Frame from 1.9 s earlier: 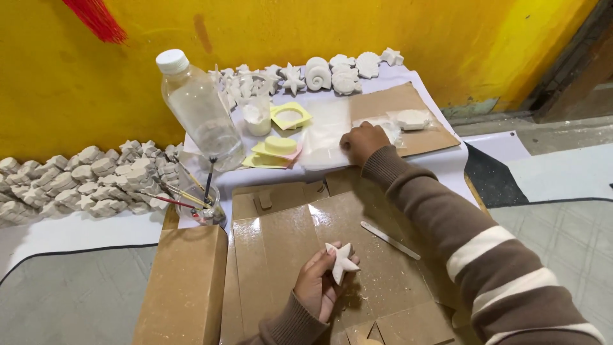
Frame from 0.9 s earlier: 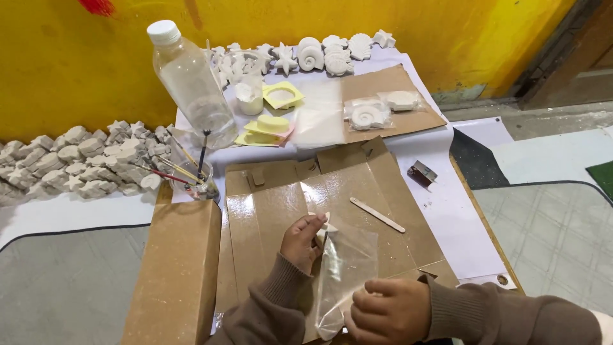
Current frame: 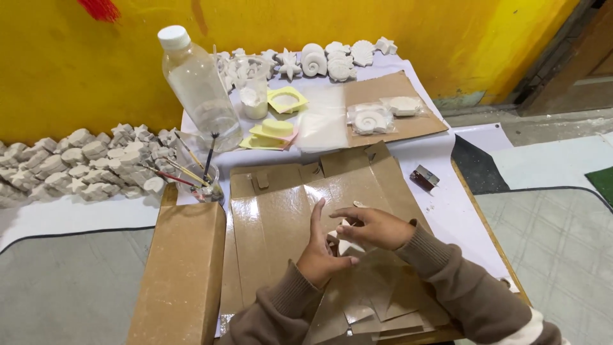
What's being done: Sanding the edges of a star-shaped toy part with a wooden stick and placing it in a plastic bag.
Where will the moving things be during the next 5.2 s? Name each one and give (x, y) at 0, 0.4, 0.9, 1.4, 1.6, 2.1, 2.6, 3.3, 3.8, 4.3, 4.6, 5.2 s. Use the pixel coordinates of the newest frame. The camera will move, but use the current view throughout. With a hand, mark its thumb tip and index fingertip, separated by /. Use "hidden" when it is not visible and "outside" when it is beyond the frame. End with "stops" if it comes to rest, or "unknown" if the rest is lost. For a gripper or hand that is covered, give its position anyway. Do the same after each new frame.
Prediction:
white plaster starfish: (346, 240) (349, 235) (383, 208) (362, 219) (357, 218) (357, 218) (357, 222) (361, 217) (360, 217) (364, 216) (360, 223) (353, 226)
clear plastic bag: (354, 280) (355, 273) (343, 257) (346, 265) (347, 266) (351, 270) (350, 275) (347, 273) (346, 279) (346, 285) (341, 291) (339, 296)
left hand: (355, 265)/(318, 199) (351, 268)/(318, 201) (330, 224)/(312, 199) (326, 221)/(318, 201) (317, 216)/(313, 204) (322, 221)/(319, 212) (330, 229)/(328, 221) (328, 224)/(326, 224) (344, 239)/(344, 238) (341, 233)/(339, 235) stops
right hand: (340, 230)/(334, 216) (357, 232)/(347, 223) (387, 204)/(372, 196) (371, 218)/(362, 204) (359, 217)/(355, 207) (360, 218)/(358, 207) (358, 222)/(355, 208) (365, 219)/(363, 207) (365, 219)/(361, 202) (367, 220)/(365, 202) (363, 227)/(361, 210) (355, 234)/(352, 215)

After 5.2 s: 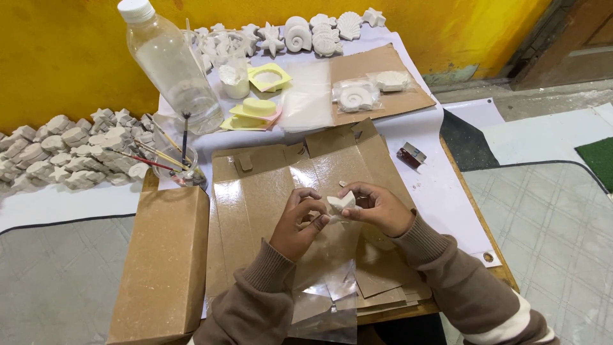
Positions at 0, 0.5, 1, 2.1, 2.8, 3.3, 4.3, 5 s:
white plaster starfish: (340, 207) (336, 210) (333, 211) (324, 210) (328, 223) (329, 220) (328, 229) (321, 223)
clear plastic bag: (327, 276) (327, 274) (330, 276) (337, 270) (343, 267) (341, 272) (315, 275) (315, 268)
left hand: (328, 215)/(325, 216) (325, 206)/(316, 199) (339, 227)/(332, 192) (325, 208)/(314, 196) (327, 213)/(325, 199) (323, 207)/(316, 198) (309, 203)/(315, 208) (297, 197)/(302, 201)
right hand: (342, 214)/(339, 195) (340, 213)/(341, 188) (337, 216)/(335, 202) (348, 200)/(343, 198) (343, 202)/(340, 197) (332, 219)/(329, 198) (335, 219)/(329, 214) (337, 213)/(331, 192)

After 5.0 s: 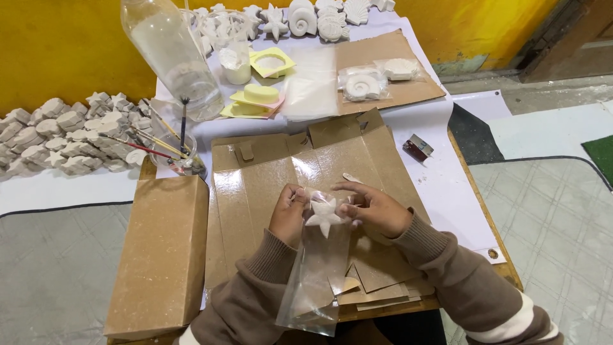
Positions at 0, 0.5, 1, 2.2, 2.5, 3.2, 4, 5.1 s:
white plaster starfish: (324, 216) (333, 222) (335, 215) (342, 220) (326, 205) (322, 233) (326, 206) (331, 222)
clear plastic bag: (317, 262) (336, 251) (329, 247) (348, 235) (334, 229) (319, 242) (335, 211) (336, 221)
left hand: (299, 188)/(305, 193) (300, 189)/(306, 191) (320, 193)/(314, 186) (338, 212)/(336, 204) (305, 186)/(318, 183) (311, 187)/(323, 187) (333, 211)/(325, 193) (314, 190)/(325, 201)
right hand: (341, 206)/(335, 185) (350, 190)/(344, 180) (337, 210)/(339, 171) (355, 171)/(349, 153) (339, 198)/(336, 186) (332, 219)/(327, 207) (339, 210)/(340, 180) (341, 196)/(337, 197)

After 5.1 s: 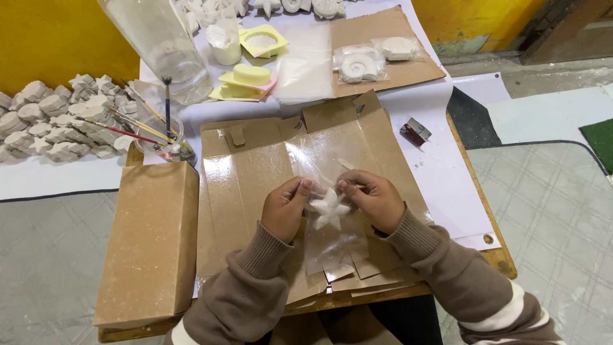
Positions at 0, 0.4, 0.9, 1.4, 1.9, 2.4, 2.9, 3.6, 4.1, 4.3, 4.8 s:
white plaster starfish: (329, 210) (331, 231) (314, 231) (327, 201) (332, 192) (338, 193) (344, 187) (336, 198) (343, 205) (344, 205) (331, 201)
clear plastic bag: (333, 209) (329, 208) (315, 205) (345, 182) (352, 168) (356, 164) (355, 160) (344, 180) (349, 189) (347, 193) (340, 191)
left hand: (311, 177)/(323, 188) (303, 175)/(318, 188) (292, 172)/(308, 183) (344, 217)/(329, 177) (335, 208)/(313, 161) (327, 191)/(325, 196) (323, 189)/(317, 191) (345, 213)/(336, 184) (325, 191)/(327, 191) (324, 189)/(325, 188) (312, 180)/(314, 178)
right hand: (339, 183)/(335, 184) (352, 180)/(342, 181) (329, 215)/(324, 230) (348, 180)/(341, 175) (338, 193)/(347, 149) (344, 182)/(359, 144) (351, 169)/(361, 146) (344, 187)/(347, 176) (364, 181)/(352, 180) (356, 181)/(343, 181) (363, 173)/(351, 169)

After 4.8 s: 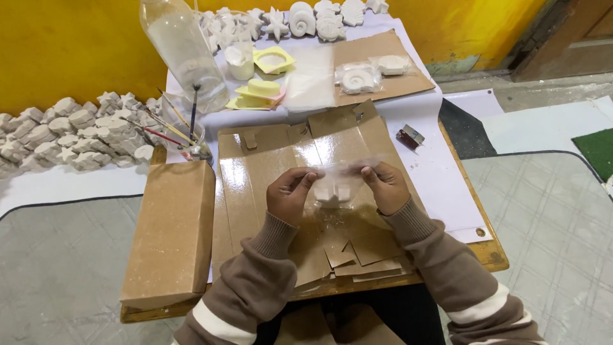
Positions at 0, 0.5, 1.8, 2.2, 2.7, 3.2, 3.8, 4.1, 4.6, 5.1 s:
white plaster starfish: (333, 194) (336, 196) (328, 196) (328, 196) (326, 199) (330, 198) (330, 196) (328, 200) (330, 205) (331, 206)
clear plastic bag: (341, 184) (340, 178) (333, 171) (330, 172) (329, 179) (328, 192) (333, 189) (332, 190) (331, 194) (330, 195)
left hand: (317, 174)/(318, 172) (334, 192)/(328, 182) (314, 170)/(323, 171) (312, 171)/(310, 169) (306, 174)/(307, 165) (330, 192)/(325, 174) (317, 178)/(318, 179) (309, 175)/(309, 166) (302, 174)/(302, 162) (304, 172)/(299, 164)
right hand: (362, 168)/(351, 166) (339, 182)/(344, 161) (342, 169)/(368, 112) (355, 172)/(346, 164) (352, 178)/(350, 171) (350, 178)/(349, 175) (348, 179)/(350, 150) (351, 179)/(351, 151) (352, 176)/(350, 154) (356, 178)/(350, 159)

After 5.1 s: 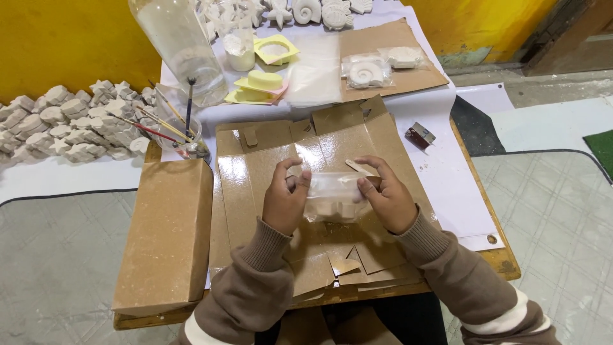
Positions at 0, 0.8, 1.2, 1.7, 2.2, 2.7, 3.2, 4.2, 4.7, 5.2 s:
white plaster starfish: (334, 208) (337, 208) (339, 207) (338, 208) (336, 208) (336, 206) (338, 205) (339, 214) (343, 210) (336, 191)
clear plastic bag: (334, 196) (339, 196) (339, 196) (337, 195) (336, 198) (334, 204) (338, 203) (339, 209) (343, 210) (335, 197)
left hand: (306, 172)/(302, 162) (316, 186)/(312, 164) (307, 185)/(312, 166) (306, 183)/(306, 163) (314, 187)/(311, 170) (307, 186)/(307, 175) (327, 195)/(327, 191) (314, 188)/(317, 176) (332, 219)/(337, 197) (336, 195)/(323, 172)
right hand: (361, 178)/(355, 158) (369, 182)/(352, 176) (368, 172)/(357, 161) (365, 183)/(356, 170) (353, 205)/(354, 177) (354, 194)/(354, 189) (353, 190)/(349, 183) (356, 193)/(350, 186) (351, 188)/(347, 180) (339, 209)/(341, 178)

